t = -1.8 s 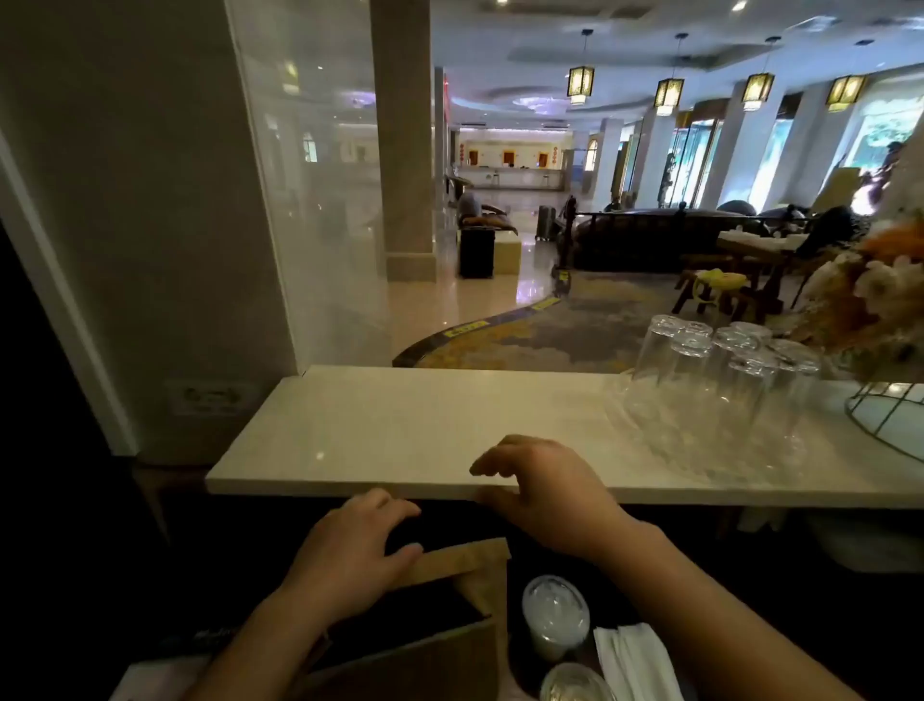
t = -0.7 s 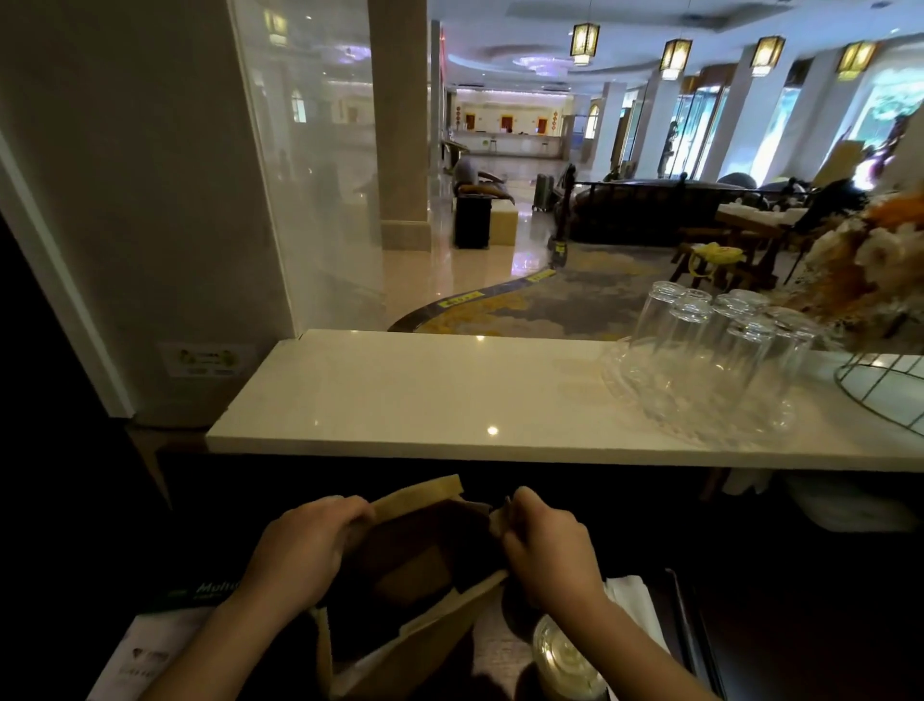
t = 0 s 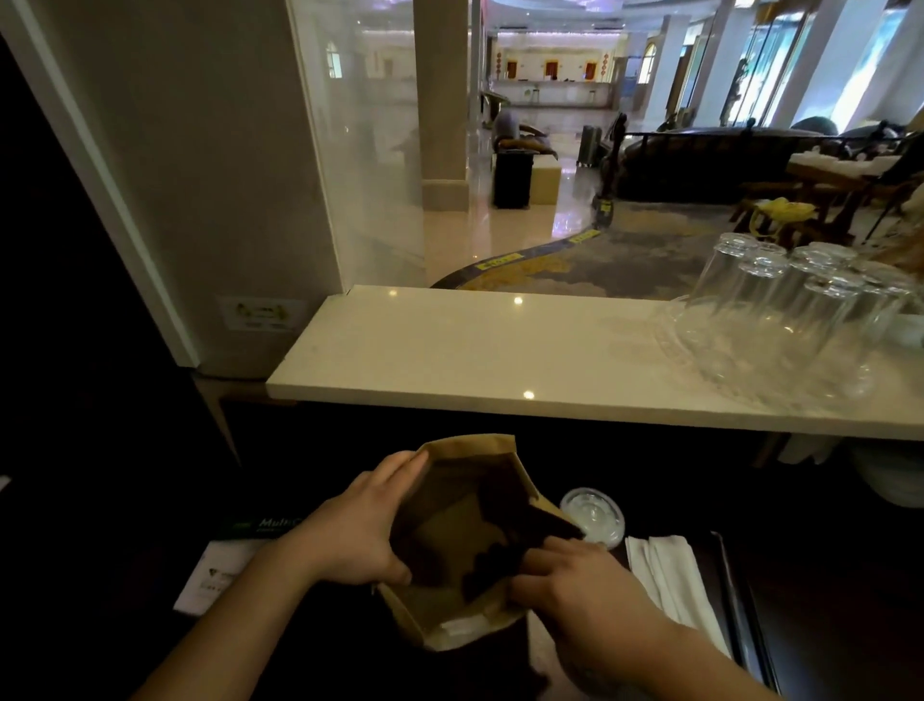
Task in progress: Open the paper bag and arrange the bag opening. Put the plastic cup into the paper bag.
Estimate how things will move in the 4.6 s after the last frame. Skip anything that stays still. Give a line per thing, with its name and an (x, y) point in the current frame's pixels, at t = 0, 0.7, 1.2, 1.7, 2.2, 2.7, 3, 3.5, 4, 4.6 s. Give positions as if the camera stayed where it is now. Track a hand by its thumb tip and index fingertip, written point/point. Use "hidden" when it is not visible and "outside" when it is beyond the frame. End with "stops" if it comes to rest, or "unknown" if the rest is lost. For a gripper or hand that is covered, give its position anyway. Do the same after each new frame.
brown paper bag: (465, 546) (458, 556) (446, 556) (439, 552) (444, 550) (444, 543) (416, 560) (448, 547) stops
lidded plastic cup of yellow drink: (608, 604) (608, 604) (608, 604) (608, 604) (591, 594) (585, 497) (419, 497) (389, 554) (390, 566) (405, 566)
left hand: (416, 575)/(429, 444) (417, 594)/(412, 463) (412, 549)/(385, 470) (422, 596)/(368, 478) (424, 608)/(372, 481) (425, 602)/(379, 473) (430, 614)/(379, 474) (430, 609)/(380, 476) (424, 623)/(378, 481) (421, 613)/(373, 477)
right hand: (536, 613)/(518, 609) (520, 602)/(504, 595) (527, 631)/(509, 603) (546, 603)/(532, 563) (572, 620)/(602, 548) (570, 540)/(604, 437) (433, 555)/(444, 424) (414, 591)/(414, 506) (406, 607)/(414, 522) (408, 569)/(407, 524)

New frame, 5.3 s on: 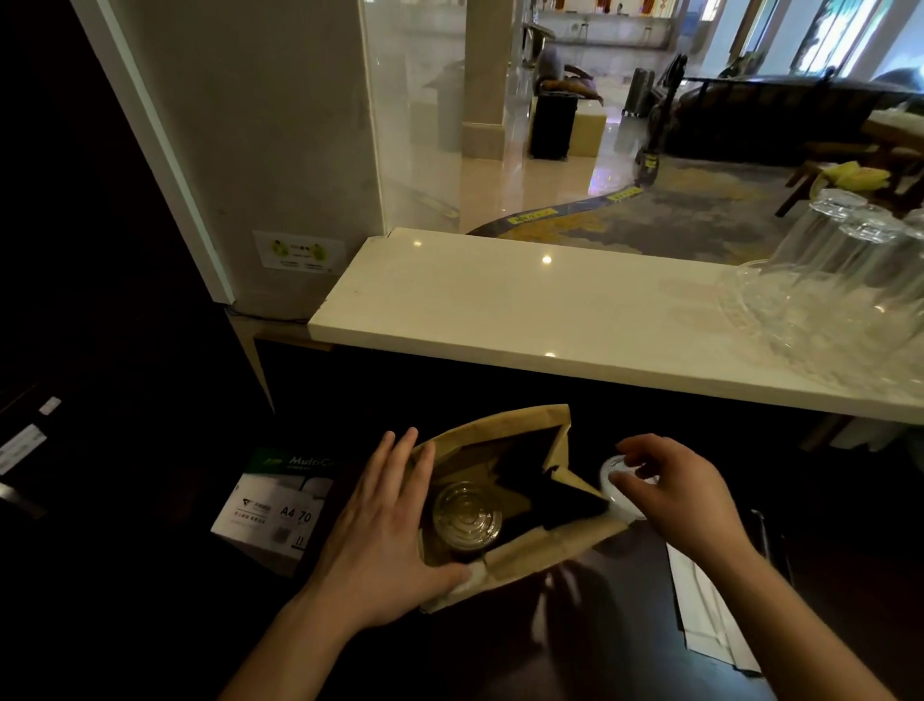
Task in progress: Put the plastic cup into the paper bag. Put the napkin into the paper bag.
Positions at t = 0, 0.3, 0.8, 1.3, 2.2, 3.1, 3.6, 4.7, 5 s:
brown paper bag: (513, 506) (515, 506) (515, 507) (502, 525) (533, 513) (549, 519) (548, 517) (532, 493) (537, 491)
lidded plastic cup of white drink: (622, 487) (624, 484) (636, 470) (560, 454) (534, 479) (523, 490) (520, 487) (537, 486) (537, 486)
white paper napkin: (707, 607) (707, 607) (707, 607) (707, 607) (707, 607) (707, 607) (707, 607) (707, 607) (782, 598)
left hand: (474, 563)/(425, 429) (480, 554)/(429, 430) (484, 560)/(430, 432) (498, 565)/(443, 429) (531, 570)/(476, 428) (535, 562)/(485, 417) (532, 557)/(482, 417) (505, 516)/(471, 425) (517, 521)/(473, 427)
right hand: (612, 475)/(618, 447) (607, 514)/(631, 445) (616, 500)/(640, 435) (546, 508)/(548, 391) (520, 505)/(539, 440) (513, 525)/(524, 450) (511, 520)/(522, 450) (704, 542)/(704, 528) (724, 570)/(739, 557)

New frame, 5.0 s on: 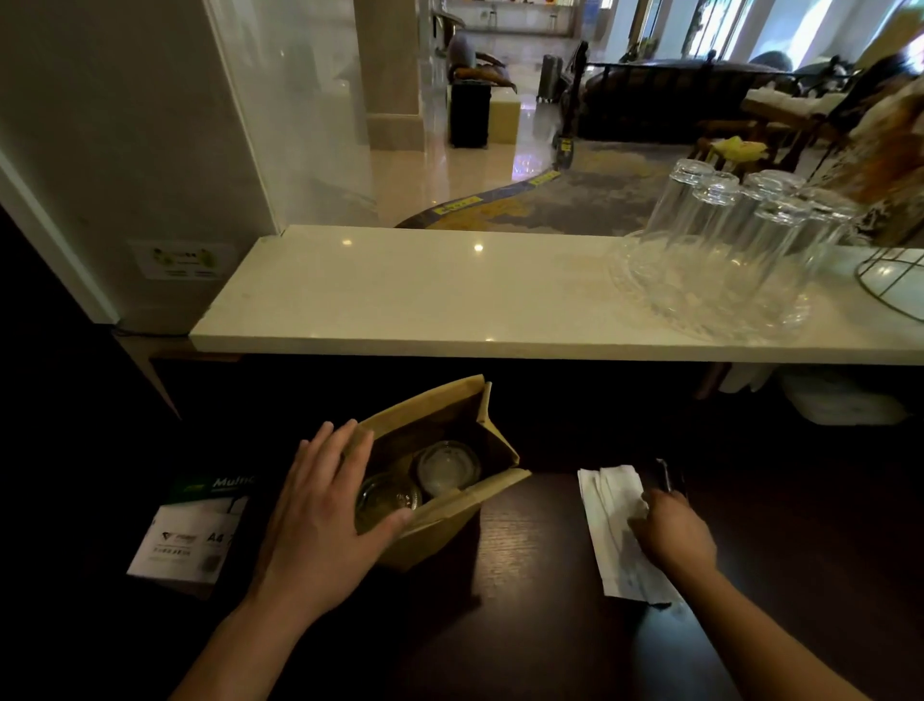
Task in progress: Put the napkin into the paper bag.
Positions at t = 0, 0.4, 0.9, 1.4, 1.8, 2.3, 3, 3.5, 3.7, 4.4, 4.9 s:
white paper napkin: (618, 535) (621, 533) (595, 484) (522, 360) (353, 352) (409, 476) (389, 498) (390, 501) (424, 481) stops
pair of black chopsticks: (668, 476) (668, 476) (668, 476) (668, 476) (668, 476) (668, 476) (668, 476) (668, 476) (668, 476) (668, 476) (668, 525)
left hand: (410, 507)/(368, 420) (417, 516)/(367, 420) (422, 521)/(370, 418) (422, 520)/(364, 412) (417, 522)/(347, 408) (409, 533)/(328, 413) (411, 539)/(343, 415) (414, 542)/(347, 416) (408, 542)/(342, 417) (426, 512)/(373, 412) (428, 509)/(378, 410)
right hand: (632, 518)/(644, 504) (630, 531)/(647, 524) (621, 492)/(623, 486) (583, 371)/(579, 354) (449, 342)/(444, 329) (444, 440)/(426, 433) (412, 481)/(391, 456) (430, 479)/(401, 471) (424, 468)/(394, 462) (638, 488)/(645, 471) (678, 531)/(681, 527)

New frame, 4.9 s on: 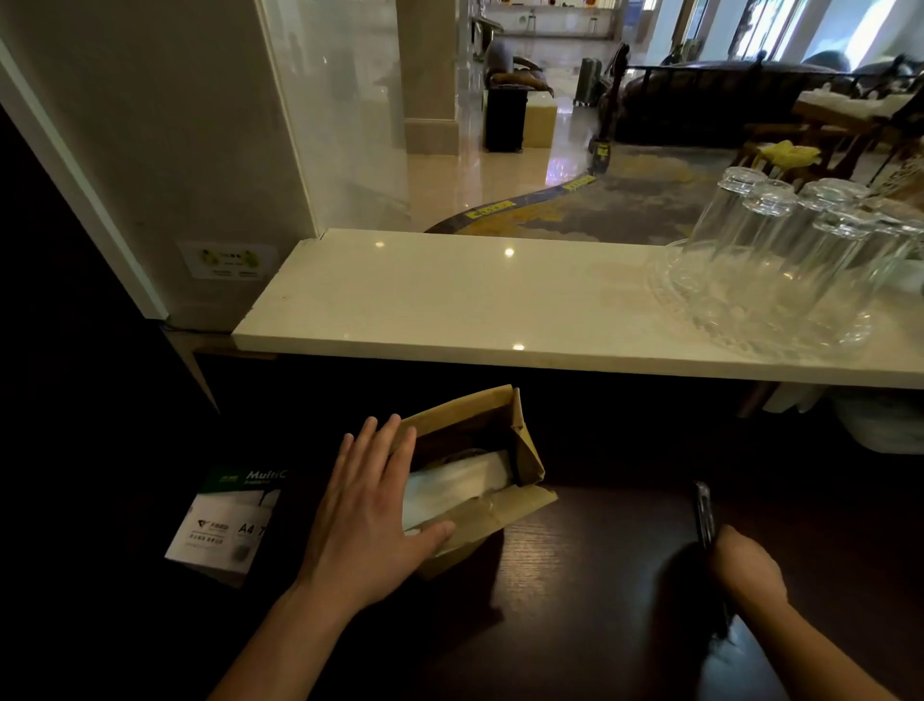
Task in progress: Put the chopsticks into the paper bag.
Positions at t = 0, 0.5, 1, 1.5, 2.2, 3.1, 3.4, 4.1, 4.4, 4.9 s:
brown paper bag: (465, 481) (469, 482) (466, 488) (465, 489) (458, 500) (445, 499) (448, 497) (443, 498) stops
pair of black chopsticks: (712, 556) (705, 559) (693, 534) (681, 457) (463, 420) (408, 500) (410, 502) (402, 507) (424, 499) (424, 499)
left hand: (456, 519)/(409, 416) (458, 519)/(412, 418) (457, 527)/(412, 421) (453, 527)/(411, 423) (442, 529)/(393, 418) (421, 533)/(363, 421) (419, 540)/(362, 427) (416, 526)/(365, 426) (412, 507)/(366, 423) (390, 598)/(329, 493)
right hand: (714, 557)/(718, 553) (692, 548)/(704, 556) (673, 526)/(681, 516) (648, 445)/(643, 433) (482, 416)/(472, 406) (456, 485)/(442, 475) (452, 485)/(435, 474) (441, 487)/(429, 475) (442, 476)/(435, 472) (593, 504)/(568, 458)

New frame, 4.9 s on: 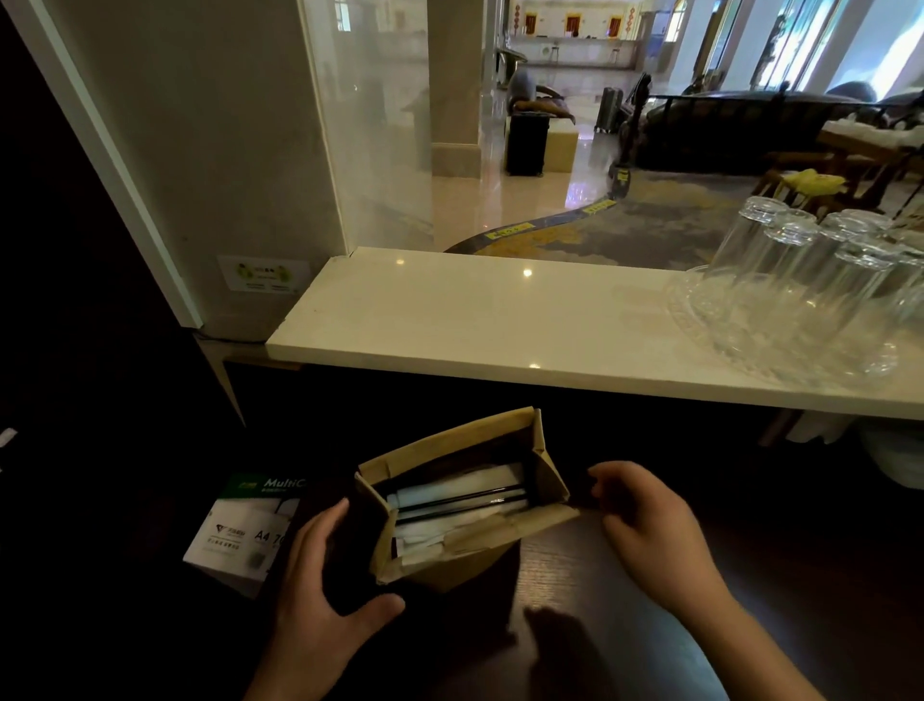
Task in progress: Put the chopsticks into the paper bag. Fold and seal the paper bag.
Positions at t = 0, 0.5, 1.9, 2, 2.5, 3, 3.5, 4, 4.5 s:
brown paper bag: (462, 503) (458, 504) (463, 506) (463, 503) (461, 497) (455, 499) (455, 505) (459, 495) (459, 484)
left hand: (410, 604)/(354, 499) (401, 535)/(397, 524) (449, 459)/(460, 419) (444, 446)/(459, 416) (447, 404)/(454, 396) (422, 520)/(349, 432) (414, 508)/(361, 438) (405, 477)/(377, 439) (397, 467)/(379, 435)
right hand: (611, 524)/(586, 476) (544, 498)/(538, 475) (522, 442)/(526, 441) (522, 440)/(526, 439) (518, 440)/(517, 428) (524, 437)/(523, 432) (434, 447)/(415, 400) (425, 406)/(425, 405) (543, 442)/(549, 410)

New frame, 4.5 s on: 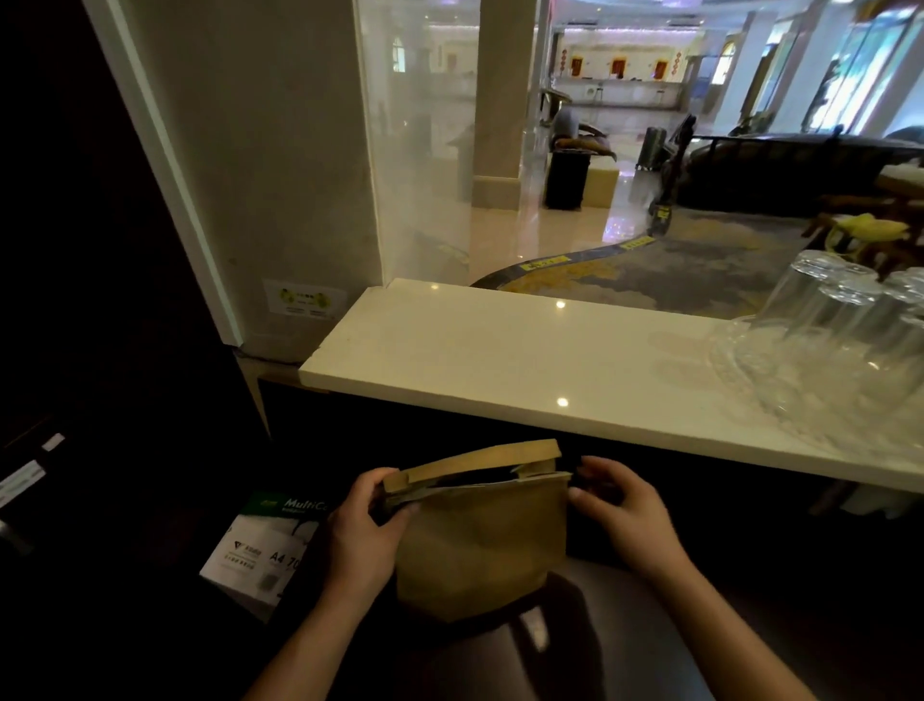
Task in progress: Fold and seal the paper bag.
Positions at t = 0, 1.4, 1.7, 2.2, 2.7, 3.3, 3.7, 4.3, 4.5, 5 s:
brown paper bag: (479, 532) (482, 537) (483, 539) (486, 549) (486, 549) (472, 550) (479, 543) (475, 548) (482, 542) (483, 543)
left hand: (416, 508)/(402, 473) (439, 479)/(442, 459) (448, 479)/(450, 467) (496, 469)/(491, 457) (469, 469)/(468, 471) (409, 490)/(405, 498) (421, 482)/(422, 480) (444, 478)/(440, 475) (425, 478)/(427, 477) (407, 483)/(420, 469)
right hand: (570, 496)/(578, 460) (539, 462)/(539, 440) (541, 458)/(542, 456) (530, 460)/(525, 454) (516, 469)/(506, 466) (454, 475)/(459, 477) (531, 464)/(528, 454) (509, 470)/(503, 468) (548, 477)/(531, 473) (511, 487)/(503, 462)

